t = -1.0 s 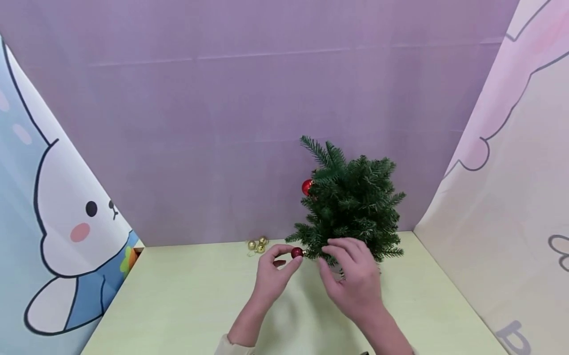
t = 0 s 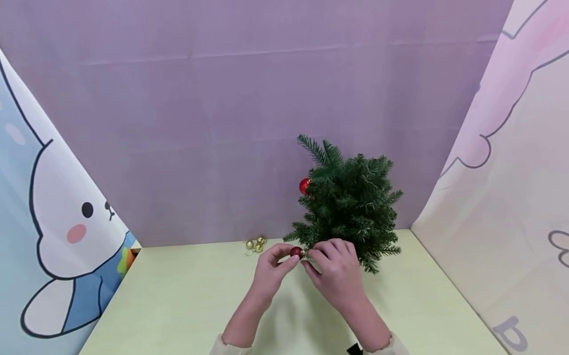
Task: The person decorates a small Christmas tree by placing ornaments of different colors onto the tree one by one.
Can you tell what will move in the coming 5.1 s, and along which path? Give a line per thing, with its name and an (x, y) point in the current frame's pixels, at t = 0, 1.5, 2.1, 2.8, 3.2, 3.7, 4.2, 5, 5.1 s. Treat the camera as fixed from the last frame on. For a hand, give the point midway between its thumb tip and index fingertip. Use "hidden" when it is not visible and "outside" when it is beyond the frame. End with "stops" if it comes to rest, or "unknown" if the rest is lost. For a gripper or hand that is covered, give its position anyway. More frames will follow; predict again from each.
dark red ball ornament: (296, 252) (300, 265) (311, 273) (311, 258) stops
left hand: (297, 255) (307, 259) (310, 254) (309, 244) (309, 241) (305, 241) (307, 245) (311, 250) (310, 251)
right hand: (305, 259) (307, 258) (316, 253) (316, 244) (316, 242) (315, 244) (314, 246) (346, 232) (362, 221)

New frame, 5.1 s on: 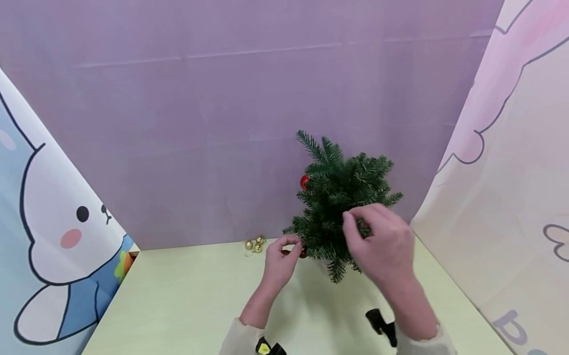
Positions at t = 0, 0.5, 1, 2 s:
left hand: (301, 244) (299, 245) (292, 245) (237, 278)
right hand: (343, 217) (362, 183) (367, 165) (369, 160)

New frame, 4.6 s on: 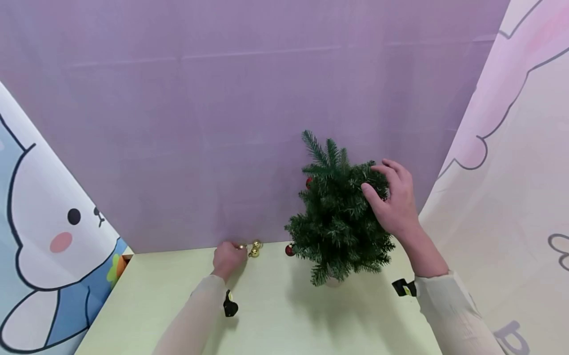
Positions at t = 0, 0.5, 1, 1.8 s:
small Christmas tree: (340, 213) (343, 214) (347, 216) (353, 216)
gold ball ornament: (241, 248) (235, 261) (239, 278) (275, 296)
left hand: (240, 255) (235, 264) (240, 280) (275, 296)

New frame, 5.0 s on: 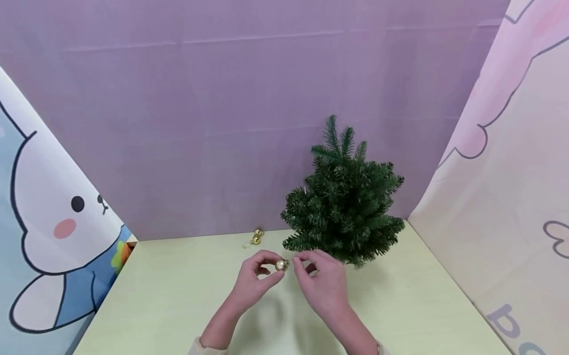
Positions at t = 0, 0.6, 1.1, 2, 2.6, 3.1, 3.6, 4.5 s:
gold ball ornament: (281, 265) (288, 263) (293, 262) (296, 250) (297, 258) stops
left hand: (280, 266) (292, 263) (290, 252) (292, 242) (291, 249) (291, 253) (265, 257) (239, 247)
right hand: (291, 260) (289, 258) (299, 250) (299, 244) (299, 252) (347, 211) (381, 165) (365, 167)

